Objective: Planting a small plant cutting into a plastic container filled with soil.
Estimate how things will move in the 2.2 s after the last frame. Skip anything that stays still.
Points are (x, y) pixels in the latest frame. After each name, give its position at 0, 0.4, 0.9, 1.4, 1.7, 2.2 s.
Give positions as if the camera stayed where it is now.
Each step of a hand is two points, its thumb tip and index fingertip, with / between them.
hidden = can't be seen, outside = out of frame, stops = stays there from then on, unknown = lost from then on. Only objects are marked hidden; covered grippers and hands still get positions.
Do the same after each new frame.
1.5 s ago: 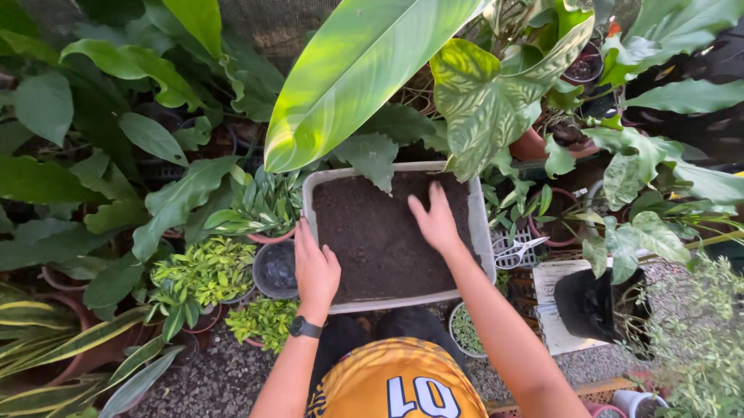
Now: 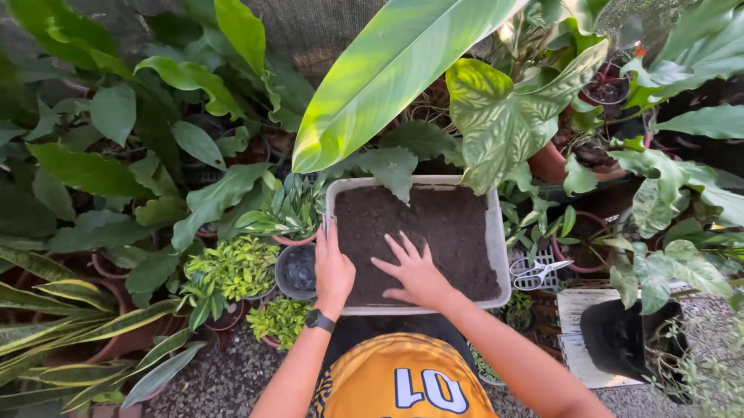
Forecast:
dark clump of soil: hidden hidden (423, 217) (446, 207) (442, 205) hidden
right hand: (388, 299)/(373, 259) (396, 275)/(375, 244) (412, 221)/(419, 207) (434, 210)/(437, 200) (437, 205)/(438, 198) (409, 262)/(405, 224)

